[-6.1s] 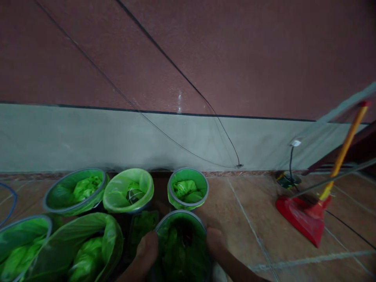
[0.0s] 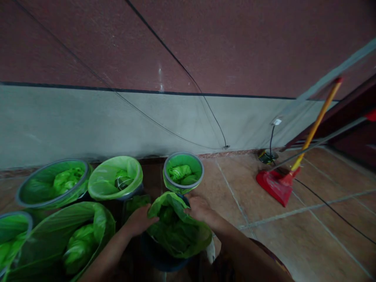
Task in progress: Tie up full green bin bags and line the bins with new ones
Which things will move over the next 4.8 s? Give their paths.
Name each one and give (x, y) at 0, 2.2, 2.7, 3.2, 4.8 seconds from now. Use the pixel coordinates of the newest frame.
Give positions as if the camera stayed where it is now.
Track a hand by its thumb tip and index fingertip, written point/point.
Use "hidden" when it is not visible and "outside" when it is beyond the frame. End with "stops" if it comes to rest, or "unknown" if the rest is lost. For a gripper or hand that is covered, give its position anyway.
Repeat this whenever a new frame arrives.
filled green drawstring bin bag: (178, 227) (168, 228) (171, 223) (170, 218) (163, 231)
left hand: (156, 216)/(154, 213) (138, 211)/(139, 215) (139, 213)/(138, 216) (139, 212)/(137, 216) (168, 191)/(171, 196)

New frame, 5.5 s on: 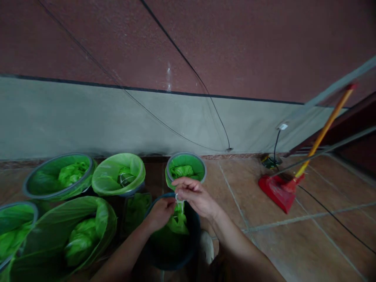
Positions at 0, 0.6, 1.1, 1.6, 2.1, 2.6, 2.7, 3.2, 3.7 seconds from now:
left hand: (175, 204)/(176, 212) (175, 198)/(175, 209) (173, 208)/(178, 211) (174, 206)/(175, 209) (164, 205)/(167, 210) (166, 198)/(166, 206) (168, 196)/(167, 206) (177, 203)/(176, 209) (171, 202)/(169, 203)
right hand: (178, 193)/(174, 185) (176, 203)/(175, 204) (180, 199)/(175, 204) (175, 210)/(172, 211) (185, 199)/(183, 204) (183, 198)/(181, 204) (180, 197)/(180, 204) (175, 188)/(171, 197) (175, 206)/(175, 210)

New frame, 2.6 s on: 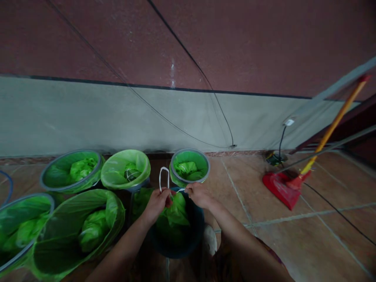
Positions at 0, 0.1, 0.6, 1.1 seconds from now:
left hand: (171, 191)/(172, 198) (174, 189)/(172, 197) (182, 194)/(181, 201) (176, 194)/(174, 195)
right hand: (187, 191)/(186, 197) (184, 190)/(184, 197) (180, 181)/(176, 189) (179, 198)/(179, 202)

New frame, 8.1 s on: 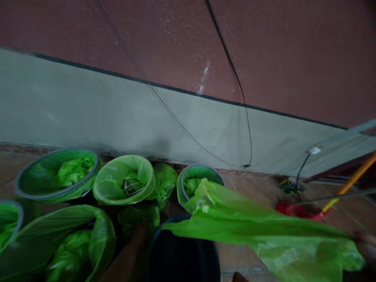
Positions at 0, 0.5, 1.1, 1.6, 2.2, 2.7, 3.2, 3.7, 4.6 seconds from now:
empty green bin bag: hidden hidden (239, 248) outside (195, 275) (187, 262) (182, 270) (221, 265) (243, 270)

